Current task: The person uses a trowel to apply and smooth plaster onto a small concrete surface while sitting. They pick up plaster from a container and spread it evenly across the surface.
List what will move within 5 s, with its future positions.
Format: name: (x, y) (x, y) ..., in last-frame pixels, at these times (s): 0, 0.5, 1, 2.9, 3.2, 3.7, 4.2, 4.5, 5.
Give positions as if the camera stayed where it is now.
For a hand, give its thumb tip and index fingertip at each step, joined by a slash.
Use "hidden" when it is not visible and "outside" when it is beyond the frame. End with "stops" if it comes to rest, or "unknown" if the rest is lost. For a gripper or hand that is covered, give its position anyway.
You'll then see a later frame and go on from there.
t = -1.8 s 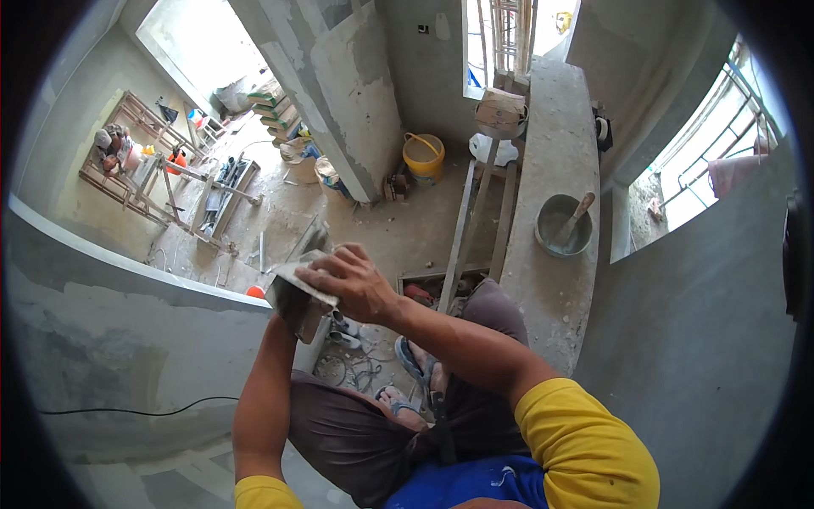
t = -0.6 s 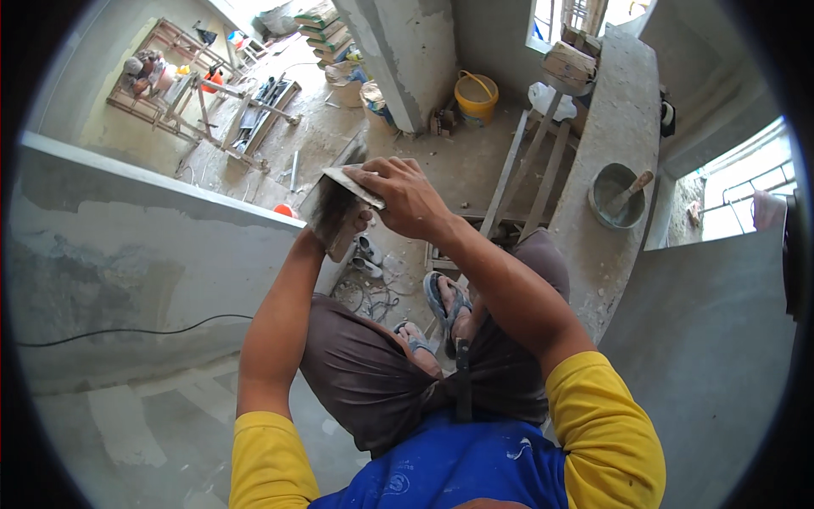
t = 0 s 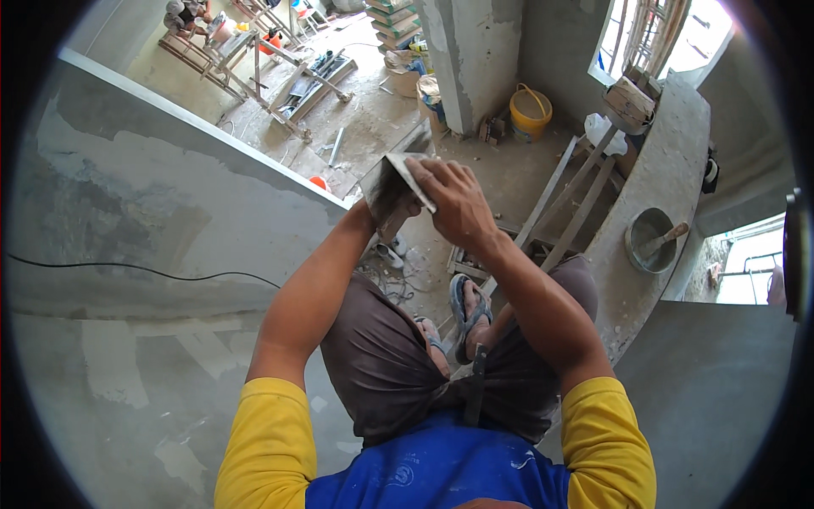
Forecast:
folded whitish sandpaper: (412, 179) (408, 183) (424, 163) (437, 152) (424, 164) (443, 148) (421, 168) (426, 162) (426, 154)
left hand: (422, 183)/(425, 170) (416, 174)/(422, 155) (422, 185)/(425, 160) (404, 157)/(422, 158) (408, 157)/(423, 155) (413, 153)/(430, 158) (423, 182)/(428, 161) (416, 166)/(421, 158) (408, 179)/(407, 160)
right hand: (427, 193)/(405, 159) (430, 193)/(405, 166) (439, 182)/(425, 149) (454, 167)/(434, 135) (448, 176)/(428, 142) (455, 169)/(443, 133) (442, 181)/(419, 151) (448, 175)/(433, 140) (442, 177)/(422, 139)

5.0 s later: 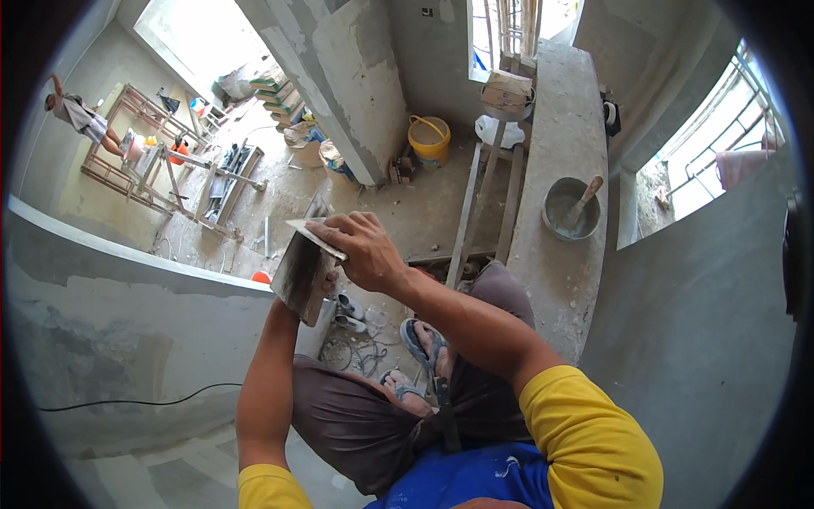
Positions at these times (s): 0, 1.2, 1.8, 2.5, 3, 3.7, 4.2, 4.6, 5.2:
wide metal scraper with wooden grip: (303, 266) (311, 259) (325, 239) (323, 239) (334, 241) (318, 263) (330, 248) (319, 261) (313, 261)
folded whitish sandpaper: (317, 235) (324, 259) (330, 289) (337, 294) (340, 287) (342, 254) (338, 294) (332, 264) (337, 255)
left hand: (322, 257)/(317, 239) (341, 257)/(339, 241) (348, 261)/(349, 243) (356, 254)/(358, 236) (367, 246)/(371, 225) (341, 269)/(359, 252) (336, 251)/(347, 243) (346, 260)/(354, 249) (338, 242)/(352, 236)
right hand: (339, 249)/(307, 225) (345, 267)/(316, 247) (349, 295)/(314, 282) (358, 296)/(328, 288) (363, 283)/(334, 275) (367, 263)/(341, 247) (351, 295)/(326, 285) (363, 269)/(340, 251) (368, 267)/(342, 252)

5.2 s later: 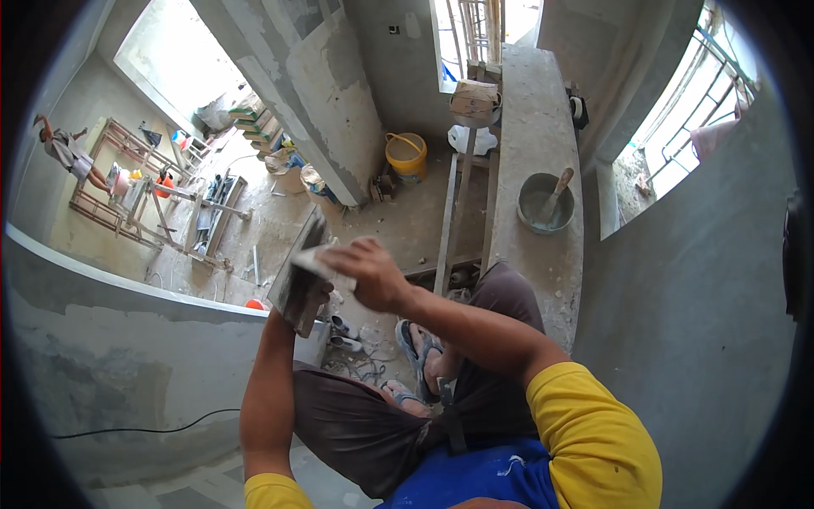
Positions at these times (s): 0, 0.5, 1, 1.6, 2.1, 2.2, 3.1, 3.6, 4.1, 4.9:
wide metal scraper with wooden grip: (301, 275) (312, 269) (314, 260) (313, 271) (309, 260) (307, 269) (312, 272) (318, 260) (311, 273) (321, 268)
folded whitish sandpaper: (323, 263) (338, 256) (323, 299) (337, 260) (323, 302) (322, 279) (337, 259) (329, 296) (333, 267) (351, 246)
left hand: (324, 255)/(337, 249) (322, 260)/(334, 250) (332, 299)/(340, 281) (331, 256)/(341, 247) (335, 281)/(341, 269) (325, 273)/(331, 261) (313, 250)/(331, 247) (334, 264)/(340, 259) (328, 267)/(337, 253) (326, 260)/(340, 252)
right hand: (353, 273)/(327, 260) (356, 268)/(329, 249) (340, 300)/(310, 291) (352, 264)/(332, 246) (338, 305)/(312, 298) (341, 281)/(318, 268) (351, 265)/(329, 246) (349, 297)/(321, 292) (352, 267)/(329, 254) (354, 265)/(335, 246)

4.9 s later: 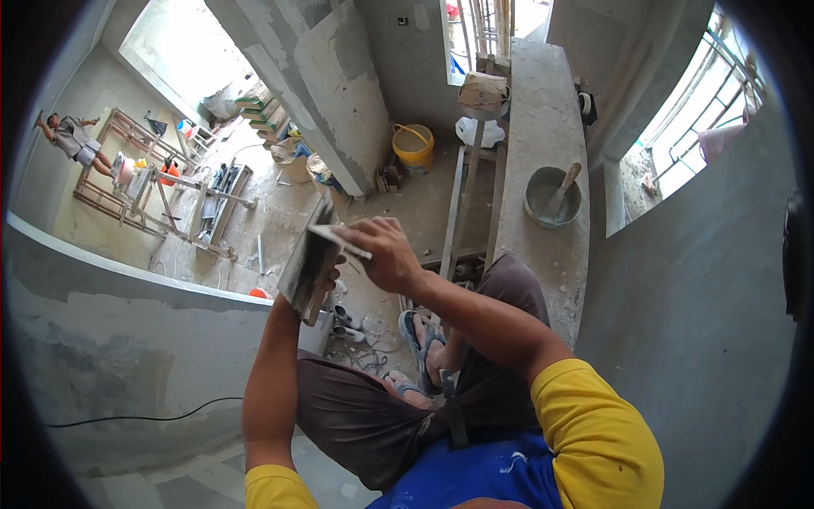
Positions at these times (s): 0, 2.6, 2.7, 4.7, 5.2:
wide metal scraper with wooden grip: (310, 263) (304, 266) (301, 266) (300, 269) (293, 269)
folded whitish sandpaper: (340, 239) (333, 238) (325, 252) (327, 248) (312, 270)
right hand: (343, 259)/(323, 240) (356, 248)/(328, 228) (351, 258)/(320, 243) (343, 252)/(323, 234) (336, 268)/(307, 257)

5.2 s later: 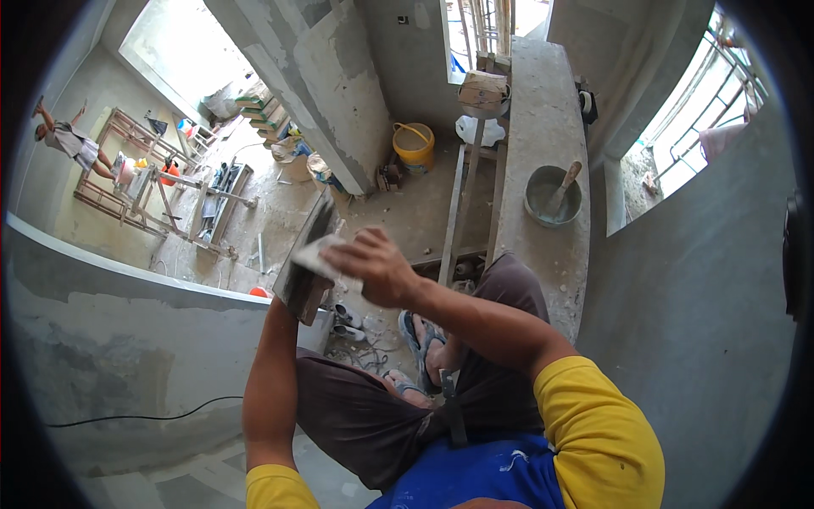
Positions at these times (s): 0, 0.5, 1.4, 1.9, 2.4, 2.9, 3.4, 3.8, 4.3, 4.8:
folded whitish sandpaper: (326, 262) (327, 266) (333, 249) (327, 273) (348, 237) (335, 261) (337, 259) (329, 254) (344, 242) (323, 275)
left hand: (335, 261)/(344, 246) (337, 262)/(347, 241) (321, 248)/(328, 240) (341, 260)/(350, 243) (332, 251)/(342, 240) (337, 265)/(343, 244) (337, 254)/(346, 242) (336, 253)/(348, 243) (328, 248)/(335, 241) (327, 253)/(334, 243)
right hand: (350, 261)/(321, 249) (349, 267)/(323, 256) (348, 253)/(329, 236) (350, 263)/(325, 256) (359, 249)/(338, 234) (348, 266)/(324, 253) (353, 261)/(335, 244) (358, 253)/(342, 234) (357, 253)/(336, 236) (344, 270)/(324, 254)

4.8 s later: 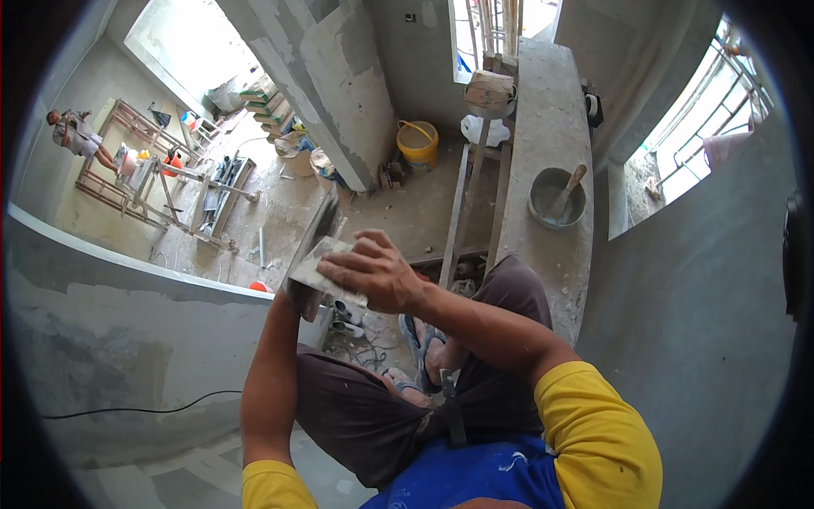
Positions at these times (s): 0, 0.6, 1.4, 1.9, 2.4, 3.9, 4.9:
wide metal scraper with wooden grip: (314, 255) (312, 257) (316, 255) (328, 256) (319, 261) (335, 251) (356, 246)
folded whitish sandpaper: (327, 271) (335, 251) (325, 273) (371, 213) (343, 247) (347, 267) (419, 197)
left hand: (330, 249)/(337, 239) (342, 253)/(350, 240) (331, 245)/(340, 238) (330, 243)/(347, 240) (325, 241)/(342, 241) (340, 237)/(350, 230) (343, 219)/(334, 213)
right hand: (348, 267)/(328, 250) (359, 254)/(340, 238) (352, 264)/(329, 255) (373, 229)/(360, 209) (369, 236)/(344, 225) (365, 276)/(345, 264) (400, 196)/(399, 203)

